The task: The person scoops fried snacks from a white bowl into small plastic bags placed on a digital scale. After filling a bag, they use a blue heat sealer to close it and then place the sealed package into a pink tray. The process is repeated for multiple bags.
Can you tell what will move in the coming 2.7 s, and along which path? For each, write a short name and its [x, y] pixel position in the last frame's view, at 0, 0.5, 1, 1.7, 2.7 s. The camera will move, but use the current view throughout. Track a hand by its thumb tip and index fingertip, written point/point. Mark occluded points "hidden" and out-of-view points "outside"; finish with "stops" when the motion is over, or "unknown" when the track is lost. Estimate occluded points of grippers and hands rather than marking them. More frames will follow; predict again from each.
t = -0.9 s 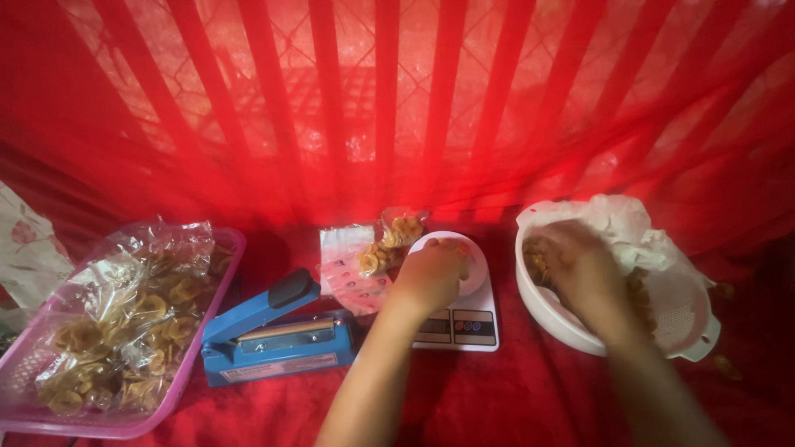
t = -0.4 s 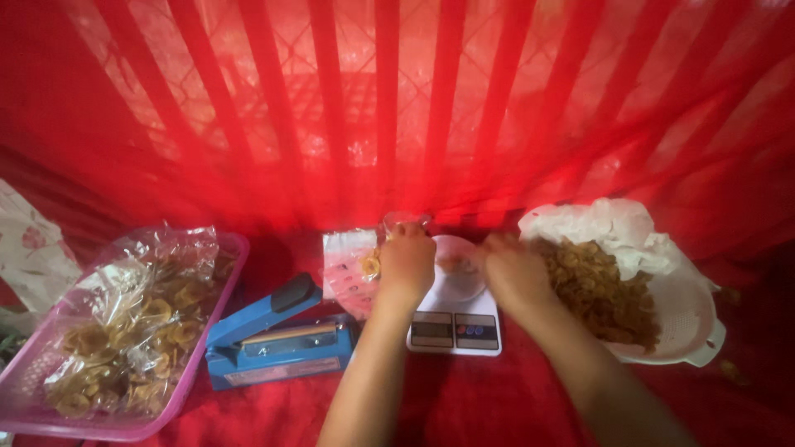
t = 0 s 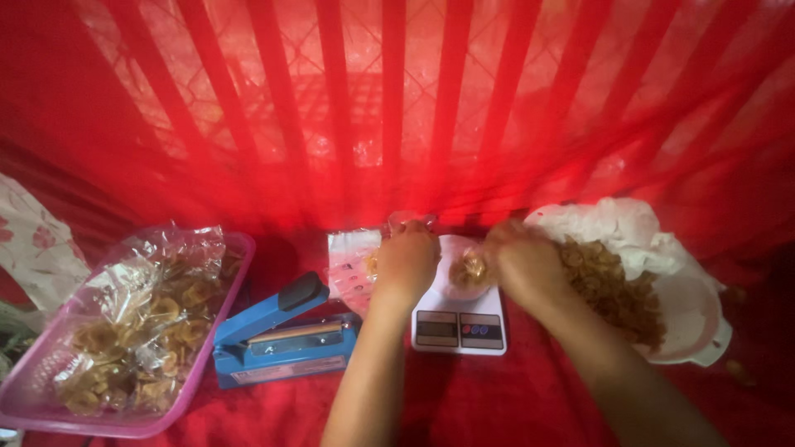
small clear plastic bag of fried snacks: [468, 269] [458, 274] [459, 223] [461, 223] [480, 224]
left hand: [434, 260]/[425, 248] [440, 264]/[436, 256] [447, 215]/[428, 173] [439, 201]/[447, 201] [458, 217]/[463, 216]
right hand: [484, 263]/[492, 257] [488, 267]/[486, 263] [500, 219]/[507, 193] [489, 213]/[477, 209] [507, 209]/[494, 207]

